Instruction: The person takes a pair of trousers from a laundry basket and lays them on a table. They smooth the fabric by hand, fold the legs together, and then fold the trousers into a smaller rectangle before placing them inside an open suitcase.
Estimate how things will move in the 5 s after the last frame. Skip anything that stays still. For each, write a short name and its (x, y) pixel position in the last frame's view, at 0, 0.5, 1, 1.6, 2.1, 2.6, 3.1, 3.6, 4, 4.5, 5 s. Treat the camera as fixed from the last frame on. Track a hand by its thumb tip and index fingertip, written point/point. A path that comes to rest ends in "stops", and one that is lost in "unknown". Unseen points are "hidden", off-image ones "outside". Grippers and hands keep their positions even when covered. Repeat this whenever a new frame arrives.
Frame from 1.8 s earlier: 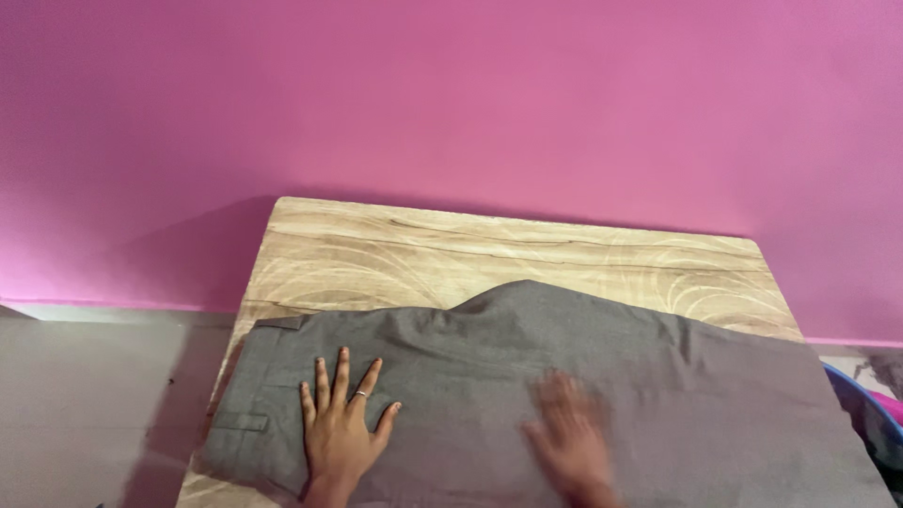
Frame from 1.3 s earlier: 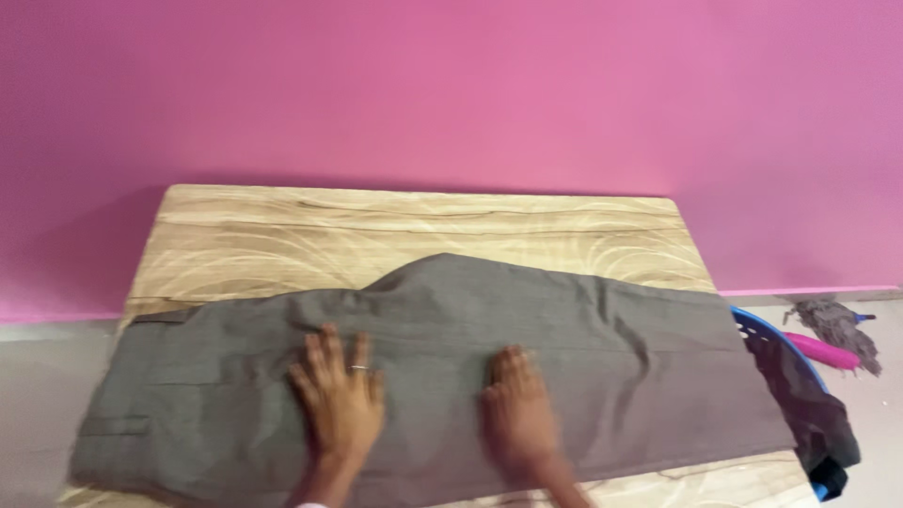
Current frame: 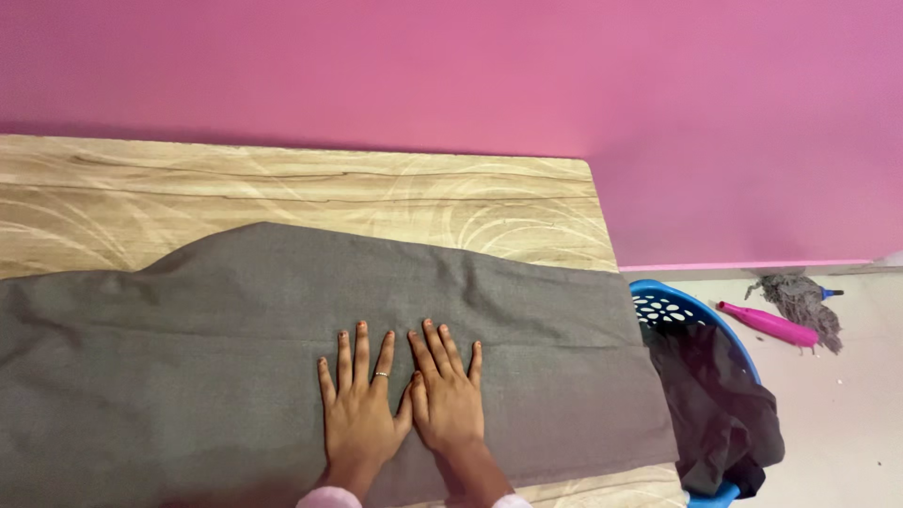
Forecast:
grey trousers: (282, 370) (287, 373) (286, 379) (285, 377) (299, 380) (279, 409) (314, 402) (313, 402) (352, 410) (388, 398) (363, 380)
left hand: (413, 386)/(388, 329) (419, 380)/(392, 322) (420, 383)/(395, 321) (414, 390)/(389, 335) (438, 419)/(405, 345) (20, 439)/outside (15, 416)/outside outside (93, 475)/(147, 374) (187, 401)/(138, 337) (206, 426)/(184, 345)
right hand: (416, 380)/(414, 334) (475, 373)/(484, 325) (473, 325)/(496, 283) (576, 327)/(601, 288) (579, 366)/(629, 352) (377, 404)/(410, 364) (146, 481)/(161, 410) (91, 474)/(107, 405) (208, 320)/(200, 330) (280, 366)/(298, 330) (174, 381)/(175, 321)

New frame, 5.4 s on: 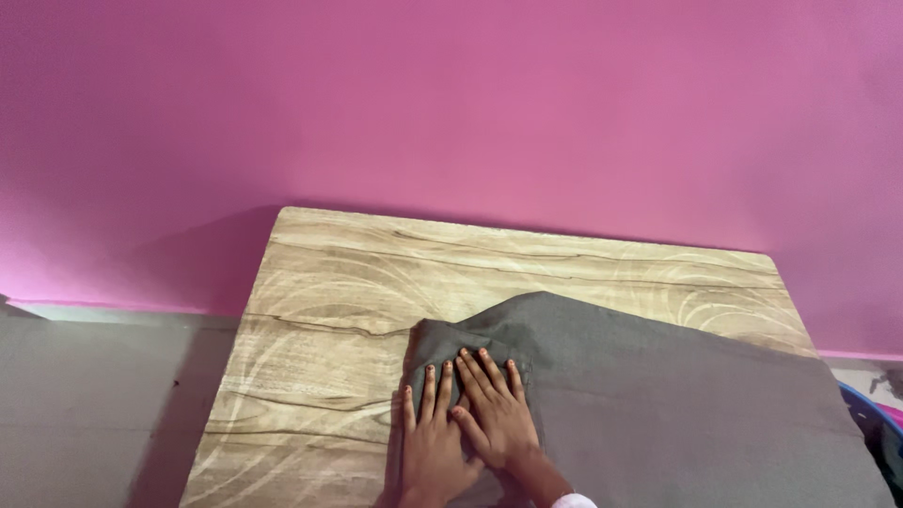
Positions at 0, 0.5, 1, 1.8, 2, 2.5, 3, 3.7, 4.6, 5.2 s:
grey trousers: (614, 409) (625, 438) (630, 442) (641, 466) (635, 475) (672, 458) (688, 467) (590, 430) (625, 429) (656, 450)
left hand: (478, 456)/(463, 390) (475, 446)/(461, 375) (451, 420)/(407, 358) (449, 442)/(428, 406) (433, 454)/(412, 410) (549, 433)/(476, 365) (548, 413)/(504, 380) (384, 429)/(336, 409) (511, 465)/(483, 416) (519, 480)/(488, 425)
right hand: (455, 411)/(462, 360) (463, 429)/(471, 378) (488, 445)/(512, 391) (500, 480)/(517, 419) (476, 491)/(495, 426) (527, 441)/(500, 433) (605, 402)/(561, 393) (452, 463)/(494, 424) (606, 445)/(613, 416) (531, 466)/(522, 418)

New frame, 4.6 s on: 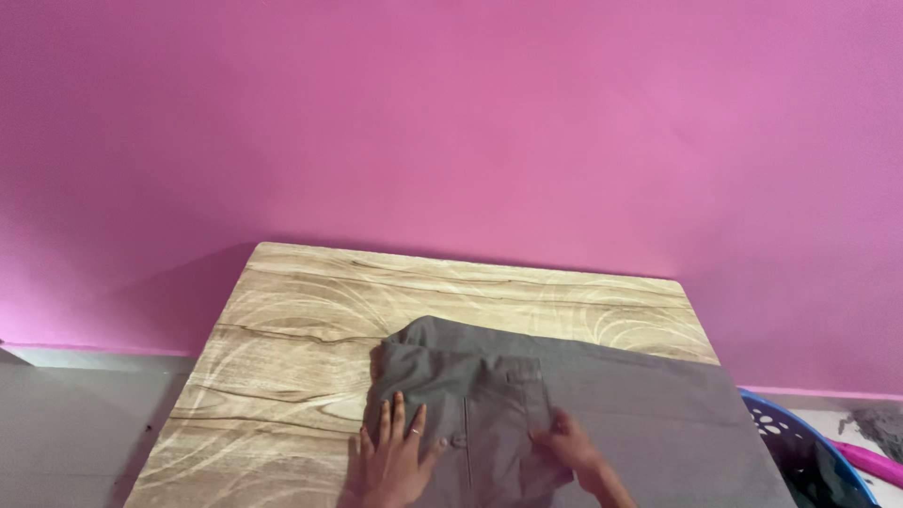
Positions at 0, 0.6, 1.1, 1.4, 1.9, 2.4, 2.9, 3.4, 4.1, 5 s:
grey trousers: (543, 416) (554, 421) (553, 403) (553, 400) (551, 409) (549, 413) (554, 417) (591, 420) (564, 423) (488, 418)
left hand: (439, 445)/(419, 406) (443, 455)/(422, 412) (454, 445)/(422, 393) (454, 442)/(413, 403) (454, 442)/(424, 379) (397, 402)/(356, 373) (423, 376)/(430, 379) (490, 374)/(495, 349) (471, 381)/(468, 361) (350, 343)/(364, 342)
right hand: (530, 434)/(543, 414) (448, 435)/(441, 395) (413, 422)/(406, 377) (401, 402)/(393, 362) (421, 408)/(435, 357) (494, 446)/(517, 403) (501, 440)/(520, 396) (539, 405)/(528, 396) (472, 423)/(495, 390) (376, 389)/(376, 382)

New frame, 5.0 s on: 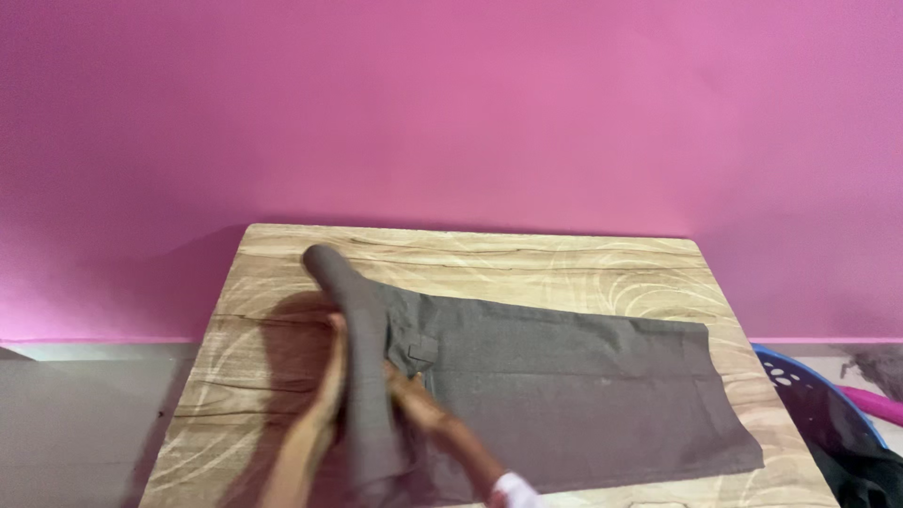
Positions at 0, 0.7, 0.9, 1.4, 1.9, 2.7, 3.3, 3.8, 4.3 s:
grey trousers: (508, 392) (528, 388) (539, 390) (552, 390) (545, 374) (549, 364) (546, 370) stops
left hand: (361, 324)/(374, 321) (459, 377)/(438, 334) (487, 382)/(460, 335) (517, 407)/(494, 352) (530, 414)/(490, 358) (509, 407)/(464, 338) (503, 398)/(463, 336) (457, 377)/(420, 358) (475, 420)/(427, 375)
right hand: (390, 369)/(388, 361) (537, 364)/(539, 352) (555, 372)/(555, 373) (578, 396)/(577, 390) (566, 371)/(579, 354) (501, 407)/(511, 358) (519, 398)/(532, 357) (579, 362)/(580, 360) (580, 333)/(588, 303)

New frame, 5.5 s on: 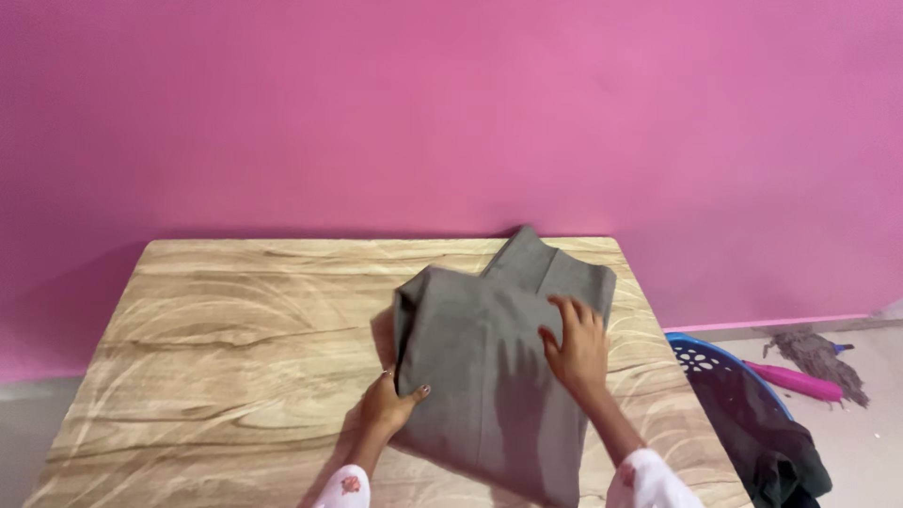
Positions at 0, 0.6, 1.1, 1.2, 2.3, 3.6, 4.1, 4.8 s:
grey trousers: (501, 370) (479, 387) (487, 371) (493, 371) (441, 387) (436, 373) (420, 370) (426, 378)
left hand: (428, 386)/(393, 369) (403, 418)/(374, 409) (408, 327)/(408, 328) (415, 324)/(411, 322) (313, 372)/(303, 353) (245, 370)/(209, 362) (348, 436)/(324, 361) (337, 451)/(347, 388)
right hand: (544, 329)/(549, 297) (534, 424)/(538, 418) (579, 367)/(569, 365) (574, 367)/(586, 368) (365, 483)/(324, 446) (603, 415)/(609, 413) (553, 388)/(593, 367) (376, 399)/(386, 381)

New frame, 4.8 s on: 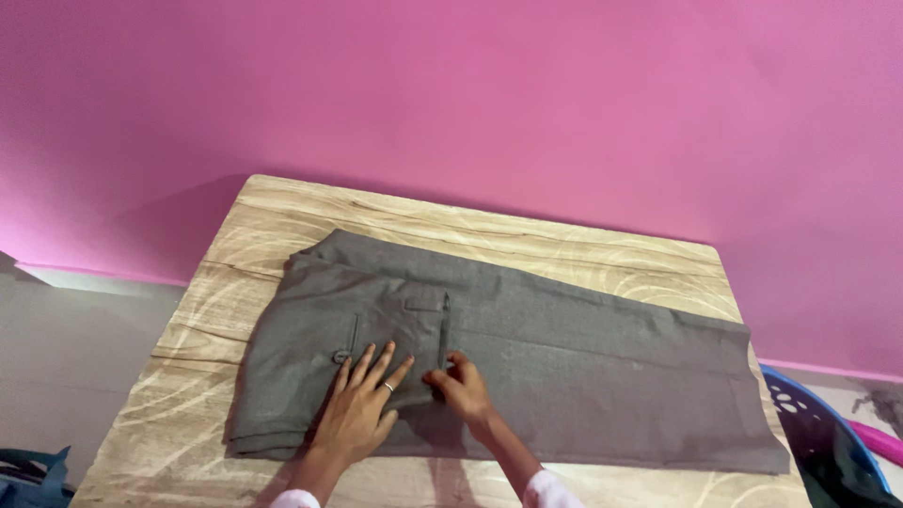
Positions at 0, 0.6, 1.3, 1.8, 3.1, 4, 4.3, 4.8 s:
grey trousers: (487, 360) (493, 360) (481, 343) (490, 340) (486, 330) (478, 326) (478, 329) (477, 342)
left hand: (396, 413)/(412, 355) (388, 357)/(376, 299) (374, 313)/(360, 298) (355, 256)/(334, 261) (334, 243)/(326, 243) (309, 239)/(310, 241) (305, 266)/(296, 296) (313, 312)/(290, 303)
right hand: (435, 371)/(444, 355) (391, 350)/(395, 305) (382, 311)/(386, 274) (387, 312)/(387, 283) (388, 303)/(388, 285) (351, 313)/(365, 274) (355, 314)/(371, 273) (391, 340)/(413, 300)

